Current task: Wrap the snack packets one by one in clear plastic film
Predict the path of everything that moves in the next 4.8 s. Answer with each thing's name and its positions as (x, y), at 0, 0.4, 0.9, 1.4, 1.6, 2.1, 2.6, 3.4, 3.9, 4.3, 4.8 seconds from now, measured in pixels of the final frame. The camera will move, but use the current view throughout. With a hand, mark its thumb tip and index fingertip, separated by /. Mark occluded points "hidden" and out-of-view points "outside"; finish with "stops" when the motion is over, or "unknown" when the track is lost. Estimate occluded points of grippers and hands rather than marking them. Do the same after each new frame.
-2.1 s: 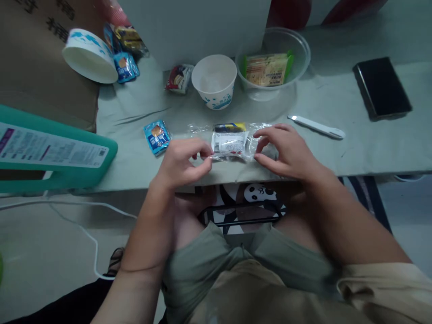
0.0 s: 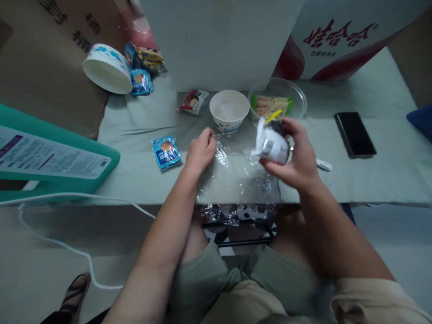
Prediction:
white and yellow snack packets: (273, 140) (277, 109) (279, 111) (275, 109) (274, 111) stops
clear plastic film: (238, 180) (239, 181) (237, 184) (238, 184) (239, 185) (238, 180) (229, 171) (246, 165) (253, 163) (252, 162) (247, 177)
left hand: (213, 139)/(216, 140) (214, 141)/(216, 145) (216, 142)/(219, 145) (218, 143)/(219, 146) (218, 143)/(219, 146) (217, 134)/(215, 138) (202, 133)/(199, 136) (220, 146)/(219, 146) (208, 147)/(204, 149) (207, 146)/(212, 147) (215, 144)/(208, 148)
right hand: (260, 159)/(276, 119) (276, 99)/(278, 86) (283, 92)/(290, 95) (278, 112)/(283, 97) (272, 117)/(273, 103) (284, 165)/(280, 137) (255, 156)/(257, 154) (277, 155)/(282, 153) (311, 147)/(308, 147) unknown

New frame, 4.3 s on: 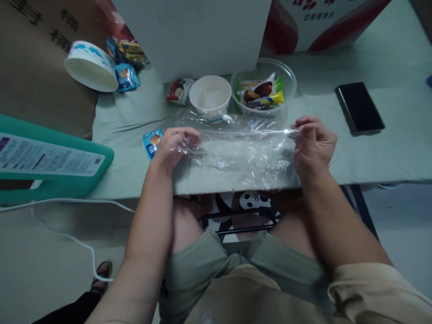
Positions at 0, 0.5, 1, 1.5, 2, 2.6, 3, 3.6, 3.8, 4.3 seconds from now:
clear plastic film: (240, 149) (233, 164) (227, 171) (240, 143) (240, 134) (239, 144) (250, 173) (237, 149) stops
left hand: (191, 136)/(196, 137) (199, 133)/(193, 138) (203, 156)/(203, 138) (205, 131)/(209, 116) (227, 156)/(212, 117) (226, 154)/(231, 146) (237, 157)/(230, 159) (231, 145)/(227, 141) (227, 146)/(223, 138) (222, 148)/(216, 131)

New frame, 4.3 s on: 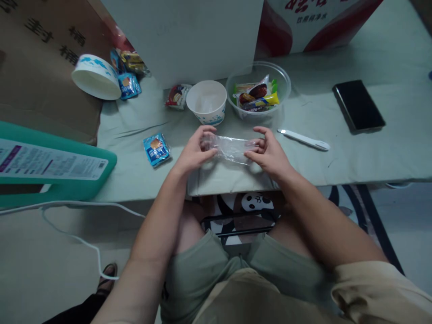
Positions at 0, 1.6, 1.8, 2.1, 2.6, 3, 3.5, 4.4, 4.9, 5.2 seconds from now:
clear plastic film: (233, 148) hidden hidden (209, 110) stops
blue snack packets: (157, 149) hidden hidden hidden (161, 146) (217, 163) (205, 148) (217, 149) (215, 155) (221, 161)
clear plastic film: hidden hidden hidden hidden hidden (218, 162) (206, 146) (214, 146) (214, 146) (234, 165)
white utility knife: (305, 140) (305, 140) (305, 140) (305, 140) (305, 140) (303, 141) (284, 138) (282, 147) (295, 146) (292, 143)
left hand: (219, 150)/(213, 134) (212, 114)/(215, 120) (215, 115)/(215, 115) (207, 75)/(202, 76) (168, 149)/(166, 138) (212, 159)/(218, 145) (206, 152)/(199, 129) (211, 153)/(204, 131) (215, 148)/(214, 149) (227, 157)/(226, 152)
right hand: (244, 152)/(247, 138) (248, 130)/(243, 138) (246, 131)/(241, 139) (245, 132)/(241, 140) (245, 137)/(243, 145) (281, 140)/(277, 129) (275, 141)/(269, 134) (278, 151)/(272, 149) (260, 149)/(255, 135) (250, 165)/(239, 162)

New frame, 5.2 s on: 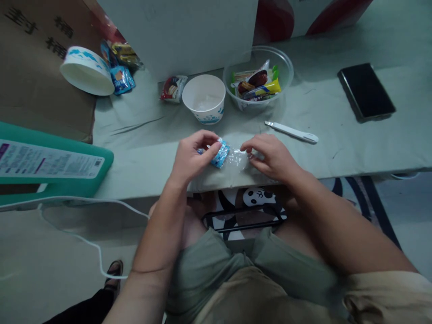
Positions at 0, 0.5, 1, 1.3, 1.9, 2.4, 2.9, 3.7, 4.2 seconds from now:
blue snack packets: (219, 153) (227, 155) (236, 153) (237, 154) (236, 153) (235, 151) (242, 141) (292, 108) (257, 89)
clear plastic film: (234, 158) (241, 150) (247, 153) (245, 150) (252, 169) (244, 165) (233, 165) (231, 152) (220, 151)
left hand: (226, 150)/(225, 145) (206, 140)/(199, 141) (198, 141)/(200, 138) (218, 148)/(216, 131) (193, 133)/(191, 150) (224, 153)/(220, 159) (209, 141)/(223, 140) (196, 135)/(199, 136) (187, 131)/(189, 132)
right hand: (250, 158)/(239, 155) (274, 143)/(267, 146) (279, 141)/(270, 135) (256, 155)/(252, 150) (246, 169)/(238, 170) (240, 164)/(233, 140) (246, 147)/(237, 135) (284, 112)/(300, 99) (266, 96)/(253, 75)

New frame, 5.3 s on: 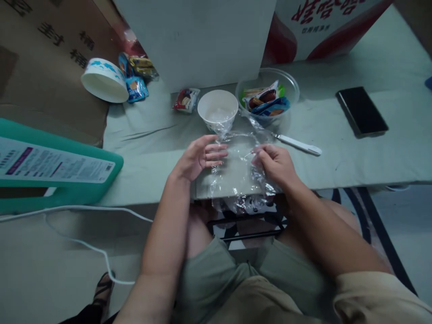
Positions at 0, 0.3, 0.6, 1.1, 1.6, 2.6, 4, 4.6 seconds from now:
clear plastic film: (238, 165) (241, 154) (236, 154) (243, 152) (244, 155) (240, 162) (240, 154) (243, 152)
left hand: (216, 133)/(219, 140) (219, 133)/(221, 142) (196, 121)/(201, 135) (212, 139)/(211, 143) (198, 143)/(192, 145) (205, 149)/(195, 135) (230, 141)/(224, 140) (244, 152)/(228, 133)
right hand: (254, 148)/(249, 155) (265, 138)/(258, 150) (276, 143)/(269, 141) (283, 130)/(271, 137) (290, 136)/(286, 138) (287, 152)/(279, 152) (250, 157)/(262, 156) (255, 155)/(262, 158)

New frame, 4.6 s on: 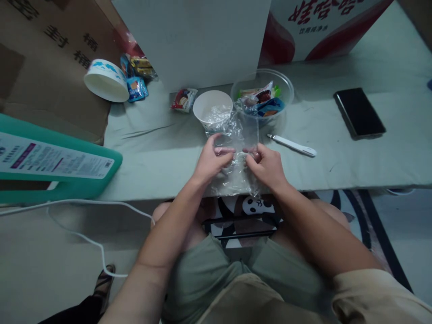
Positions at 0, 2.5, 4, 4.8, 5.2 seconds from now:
clear plastic film: (236, 153) (241, 166) (239, 152) (236, 147) (243, 155)
left hand: (237, 154)/(222, 134) (230, 157)/(231, 151) (231, 151)/(227, 144) (214, 148)/(209, 136) (250, 159)/(247, 144)

